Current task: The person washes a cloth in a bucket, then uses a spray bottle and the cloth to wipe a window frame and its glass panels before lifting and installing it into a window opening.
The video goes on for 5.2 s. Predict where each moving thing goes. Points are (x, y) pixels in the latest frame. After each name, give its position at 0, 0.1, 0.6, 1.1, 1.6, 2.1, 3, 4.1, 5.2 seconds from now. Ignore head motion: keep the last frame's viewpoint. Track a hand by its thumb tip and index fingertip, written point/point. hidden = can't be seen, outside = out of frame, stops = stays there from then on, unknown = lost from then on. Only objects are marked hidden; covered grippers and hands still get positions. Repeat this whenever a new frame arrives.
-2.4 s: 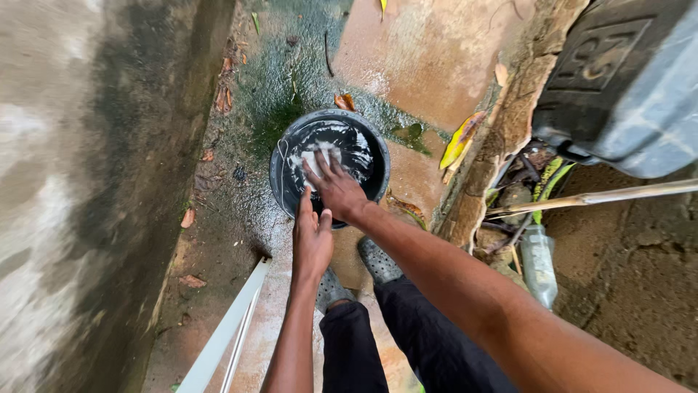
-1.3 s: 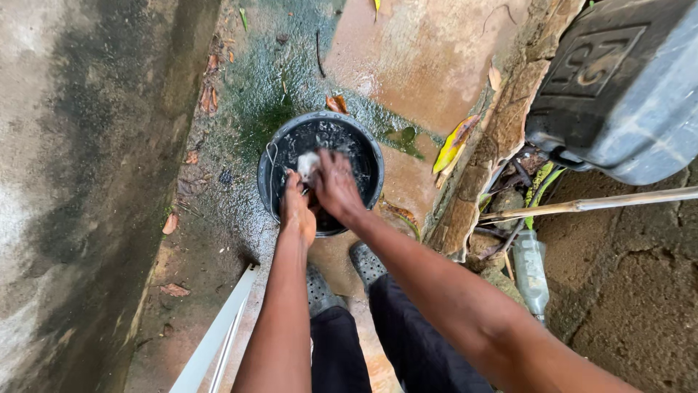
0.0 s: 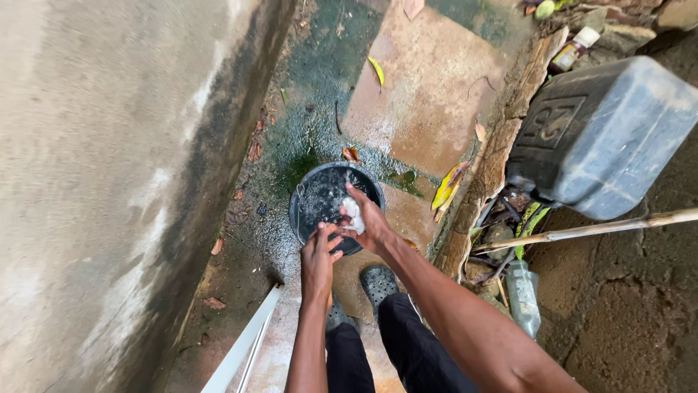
white cloth: (352, 216) (351, 220) (332, 237) (320, 314) outside hidden hidden hidden outside
left hand: (319, 225)/(332, 224) (313, 232)/(327, 229) (322, 255)/(319, 233) (320, 345)/(315, 302) outside unknown
right hand: (348, 186)/(344, 204) (348, 193)/(341, 205) (323, 224)/(324, 247) (316, 292)/(309, 293) outside unknown

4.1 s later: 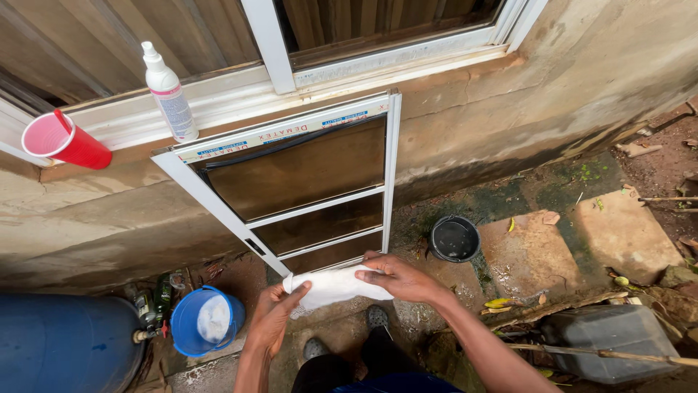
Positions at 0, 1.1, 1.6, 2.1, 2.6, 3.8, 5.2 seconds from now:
white cloth: (336, 287) (287, 250) (328, 204) (255, 190) (366, 152) (389, 169) (346, 205)
left hand: (306, 287)/(307, 284) (280, 247)/(280, 235) (255, 238)/(250, 225) (234, 224)/(214, 205) (240, 221)/(223, 204) (245, 229)/(224, 203) (271, 249)/(267, 226)
right hand: (356, 276)/(352, 280) (289, 250)/(297, 235) (337, 204)/(345, 192) (253, 208)/(257, 184) (365, 164)/(368, 144) (388, 177)/(394, 162) (348, 211)/(344, 201)

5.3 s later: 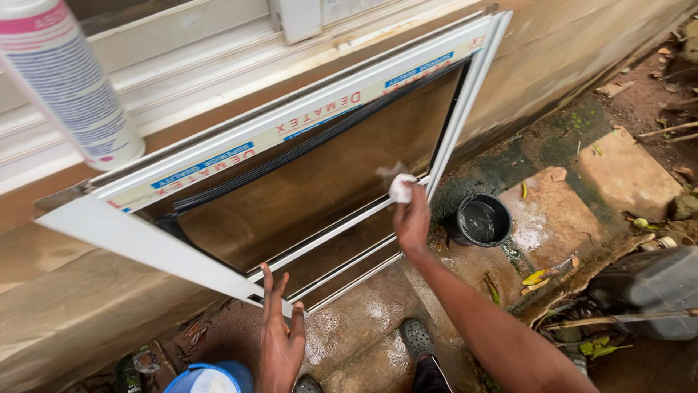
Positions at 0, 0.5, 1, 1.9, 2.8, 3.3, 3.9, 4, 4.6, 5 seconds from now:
white cloth: (401, 189) (447, 99) (391, 137) (225, 255) (399, 193) (257, 282) (265, 183) (279, 152) (376, 150) (329, 242)
white spray bottle with pink label: (65, 85) (65, 85) (65, 85) (65, 85) (65, 85) (65, 85) (65, 85) (65, 85) (249, 240) (189, 314)
left hand: (296, 302)/(271, 266) (345, 245)/(327, 213) (307, 256)/(281, 225) (231, 315)/(213, 287) (260, 317)/(247, 292) (252, 315)/(238, 297) (173, 160)/(64, 141) (183, 101)/(15, 44) (233, 223)/(108, 194) (199, 276)/(113, 247)
right hand: (402, 198)/(401, 183) (437, 117)/(456, 87) (386, 152)/(400, 117) (224, 275)/(213, 248) (386, 208)/(401, 186) (258, 295)/(253, 283) (302, 162)/(290, 150) (315, 128)/(302, 116) (402, 113)/(388, 115) (356, 217)/(345, 212)

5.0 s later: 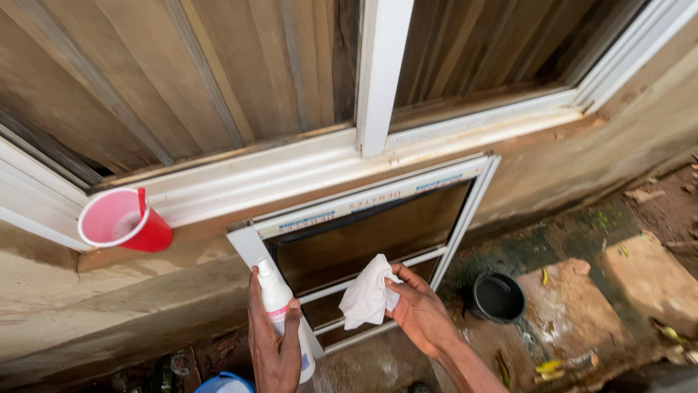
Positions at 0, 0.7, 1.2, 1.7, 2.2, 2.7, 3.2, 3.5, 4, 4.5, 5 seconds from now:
white cloth: (369, 293) (384, 310) (388, 323) (405, 329) (401, 327) (394, 325) (417, 295) (331, 309) (427, 298) (325, 309) (433, 290)
white spray bottle with pink label: (284, 319) (320, 342) (324, 349) (340, 350) (312, 369) (338, 354) (323, 360) (312, 359) stops
left hand: (293, 298)/(249, 269) (326, 339)/(312, 314) (331, 337)/(320, 332) (344, 338)/(335, 334) (316, 358)/(305, 355) (342, 348)/(336, 339) (330, 348)/(309, 343) (319, 347)/(297, 344) (329, 348)/(310, 342) (322, 348)/(302, 343) (323, 348)/(303, 342)
right hand: (389, 280)/(383, 275) (399, 302)/(395, 297) (400, 317)/(395, 311) (418, 324)/(414, 317) (413, 322)/(408, 315) (398, 328)/(399, 312) (409, 301)/(420, 293) (318, 333)/(319, 316) (414, 301)/(429, 288) (322, 324)/(317, 314) (416, 293)/(433, 282)

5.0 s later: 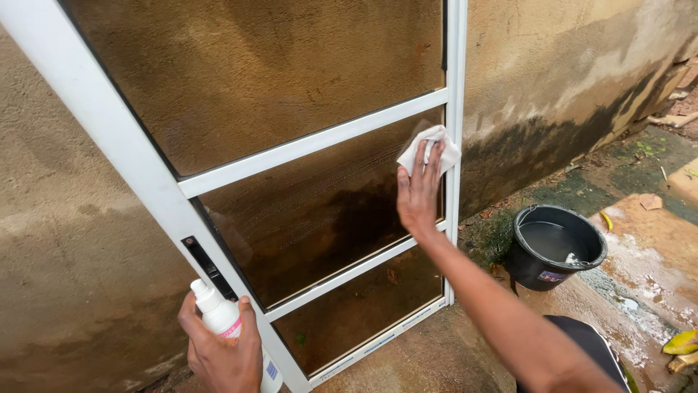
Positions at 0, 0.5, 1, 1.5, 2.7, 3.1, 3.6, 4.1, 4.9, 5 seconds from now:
white cloth: (429, 151) (251, 247) (425, 186) (269, 273) (310, 225) (424, 226) (447, 261) (345, 302) (419, 278) (387, 312)
white spray bottle with pink label: (231, 332) (234, 333) (236, 335) (243, 329) (261, 327) (327, 341) (332, 368) (277, 372) (287, 353) (289, 353)
left hand: (245, 303)/(195, 291) (245, 301)/(198, 292) (250, 304)/(201, 292) (255, 298)/(212, 289) (270, 311)/(221, 269) (331, 335)/(318, 287) (331, 347)/(311, 318) (285, 342)/(248, 326) (298, 331)/(278, 330) (300, 331)/(280, 329)
right hand: (403, 167)/(424, 136) (251, 299)/(231, 267) (405, 203)/(420, 175) (272, 325)/(252, 297) (306, 257)/(300, 236) (428, 234)/(429, 222) (450, 263)/(453, 260) (343, 318)/(342, 298) (411, 283)/(434, 273) (384, 302)/(398, 299)

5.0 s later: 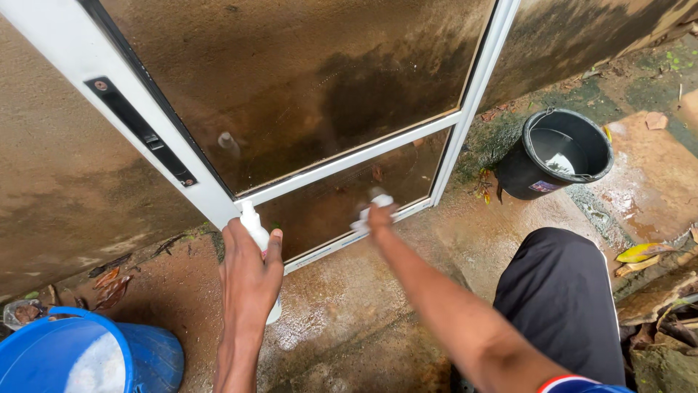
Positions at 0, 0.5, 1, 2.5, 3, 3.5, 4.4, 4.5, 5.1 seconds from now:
white cloth: (373, 214) (380, 180) (263, 218) (345, 189) (434, 155) (291, 231) (377, 218) (346, 234) (255, 217)
white spray bottle with pink label: (262, 255) (268, 251) (226, 259) (274, 258) (267, 264) (265, 263) (252, 265) (249, 266) (215, 268)
left hand: (276, 231)/(251, 227) (284, 229)/(257, 221) (239, 234)/(214, 232) (291, 233)/(266, 230) (283, 239)/(258, 236) (281, 241)/(256, 238) (269, 241)/(246, 241) (265, 242)/(240, 239) (228, 238)/(201, 234)
right hand: (372, 203)/(387, 202) (391, 172)/(399, 166) (274, 232)/(261, 211) (348, 208)/(334, 190) (432, 170)/(443, 146) (302, 244)/(289, 225) (377, 216)/(379, 209) (348, 227)/(343, 225) (254, 221)/(248, 212)

